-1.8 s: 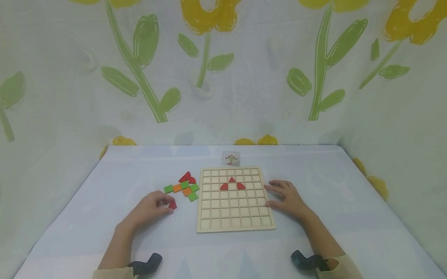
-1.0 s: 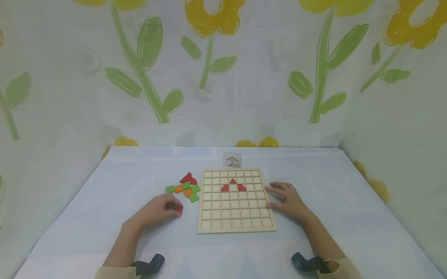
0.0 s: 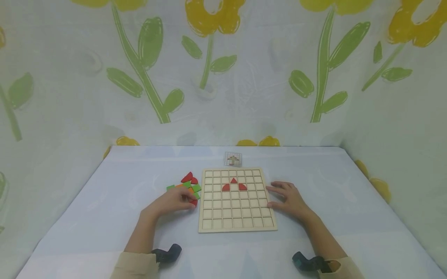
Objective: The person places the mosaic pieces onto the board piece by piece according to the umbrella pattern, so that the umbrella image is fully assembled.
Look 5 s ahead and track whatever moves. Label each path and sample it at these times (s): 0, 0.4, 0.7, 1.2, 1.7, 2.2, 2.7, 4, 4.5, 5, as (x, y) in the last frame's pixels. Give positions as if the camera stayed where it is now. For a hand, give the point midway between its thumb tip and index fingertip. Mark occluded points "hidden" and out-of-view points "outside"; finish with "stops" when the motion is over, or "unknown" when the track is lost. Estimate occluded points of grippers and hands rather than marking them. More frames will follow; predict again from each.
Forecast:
red quarter-circle tile: (193, 203) (200, 200) (204, 198) (213, 196) (218, 194) stops
left hand: (193, 205) (200, 203) (205, 201) (215, 199) (219, 196) (219, 196) (219, 195) (197, 186) (192, 179) (194, 180)

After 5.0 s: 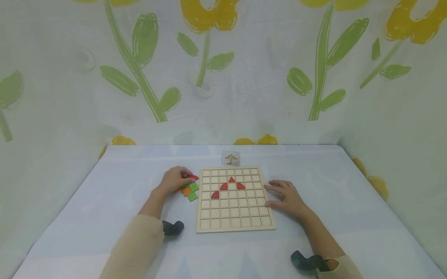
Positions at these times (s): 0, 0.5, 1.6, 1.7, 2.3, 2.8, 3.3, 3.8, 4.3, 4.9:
red quarter-circle tile: (194, 177) (196, 178) (193, 175) (193, 175) (196, 175) (204, 179) (213, 181) (224, 184) (238, 186) (248, 190)
left hand: (191, 179) (195, 179) (189, 175) (189, 176) (193, 176) (202, 179) (211, 182) (223, 184) (236, 188) (247, 191)

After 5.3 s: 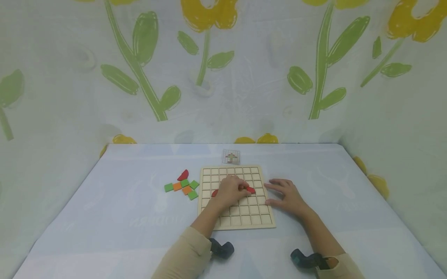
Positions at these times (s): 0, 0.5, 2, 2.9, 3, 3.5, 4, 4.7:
left hand: (249, 191) (250, 192) (234, 187) (216, 183) (215, 182) (203, 180) (188, 176) (179, 176)

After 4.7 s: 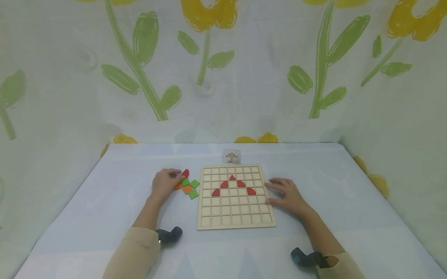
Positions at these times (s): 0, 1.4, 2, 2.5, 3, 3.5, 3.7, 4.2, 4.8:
red quarter-circle tile: (182, 176) (177, 175) (182, 181) (192, 188) (196, 193) (202, 198) (205, 201) (212, 202) (222, 212)
left hand: (180, 175) (178, 176) (183, 182) (192, 189) (197, 195) (203, 199) (205, 202) (213, 204) (223, 213)

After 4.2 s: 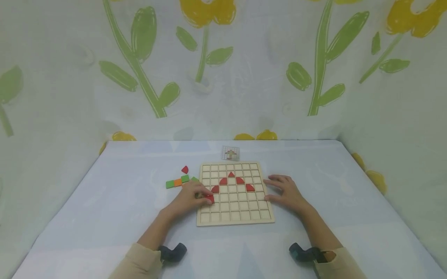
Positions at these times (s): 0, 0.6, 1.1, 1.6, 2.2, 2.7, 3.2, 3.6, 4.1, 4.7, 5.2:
red quarter-circle tile: (211, 199) (221, 208) (225, 214) stops
left hand: (212, 200) (222, 209) (226, 216) (227, 217) (227, 217) (223, 216) (215, 209) (209, 204) (199, 196) (191, 184) (186, 172)

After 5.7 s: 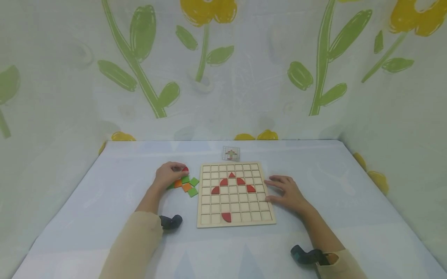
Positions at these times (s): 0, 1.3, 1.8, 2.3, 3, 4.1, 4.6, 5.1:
red quarter-circle tile: (185, 170) (186, 170) (187, 170) (190, 173) (197, 179) (212, 187) (223, 194) (232, 203)
left hand: (183, 170) (183, 170) (184, 172) (187, 173) (194, 180) (210, 189) (221, 196) (230, 206)

